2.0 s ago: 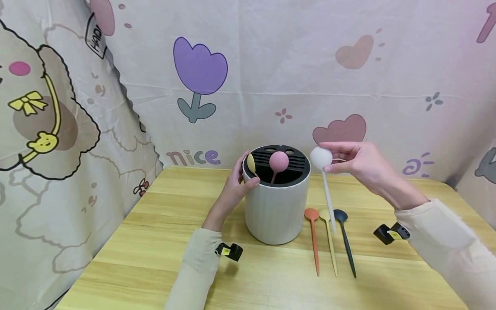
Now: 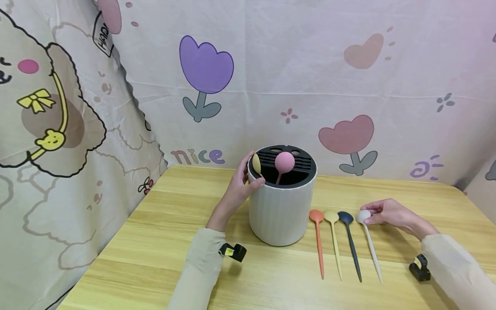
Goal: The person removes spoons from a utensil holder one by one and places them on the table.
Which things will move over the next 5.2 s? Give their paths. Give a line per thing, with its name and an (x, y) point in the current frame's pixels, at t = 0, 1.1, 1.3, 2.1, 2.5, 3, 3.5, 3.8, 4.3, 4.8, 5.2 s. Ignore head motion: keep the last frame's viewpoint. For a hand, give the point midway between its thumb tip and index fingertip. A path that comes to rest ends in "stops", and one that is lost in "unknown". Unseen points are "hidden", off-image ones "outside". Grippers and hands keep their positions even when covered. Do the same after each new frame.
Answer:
pink plastic spoon: (282, 171) (282, 171) (282, 171) (282, 171) (282, 171) (282, 171) (274, 172) (272, 171) (272, 172) (278, 169) (279, 163)
right hand: (361, 218) (361, 218) (363, 214) (334, 175) (305, 155) (288, 152) (273, 162) (272, 165) (272, 171) (280, 159) (282, 145)

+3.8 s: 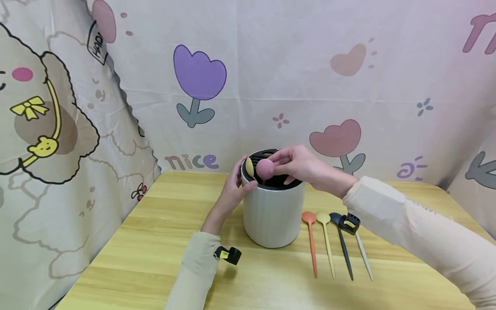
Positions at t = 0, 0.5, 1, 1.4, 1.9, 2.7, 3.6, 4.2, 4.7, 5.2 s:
pink plastic spoon: (264, 173) (265, 174) (270, 171) (271, 165) (282, 149) (307, 165) (328, 199) (344, 219) (357, 231) (375, 235)
right hand: (264, 168) (264, 173) (272, 162) (274, 148) (288, 123) (302, 130) (318, 170) (330, 193) (347, 203) (365, 210)

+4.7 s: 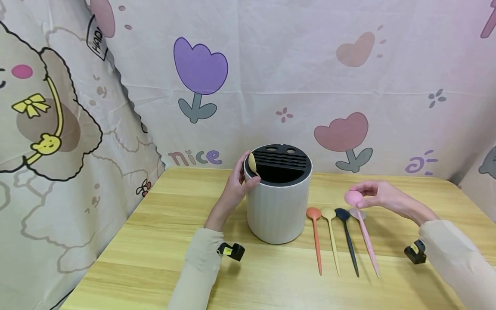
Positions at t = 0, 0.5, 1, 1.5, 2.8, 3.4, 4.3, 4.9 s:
pink plastic spoon: (363, 229) (381, 233) (386, 237) (384, 239) (389, 245) stops
right hand: (353, 199) (372, 206) (373, 214) (373, 217) (347, 177) (306, 161) (264, 155) (244, 156)

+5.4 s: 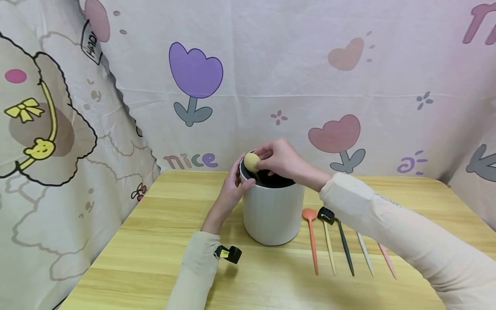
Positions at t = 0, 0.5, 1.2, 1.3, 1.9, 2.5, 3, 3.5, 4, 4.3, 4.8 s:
yellow plastic spoon: (253, 166) (260, 168) (274, 149) (276, 145) (303, 129) (314, 131) (325, 139) (347, 187) (361, 216) (377, 229) (401, 240)
right hand: (249, 163) (257, 163) (275, 126) (277, 120) (309, 96) (325, 94) (333, 107) (334, 156) (350, 187) (362, 200) (389, 214)

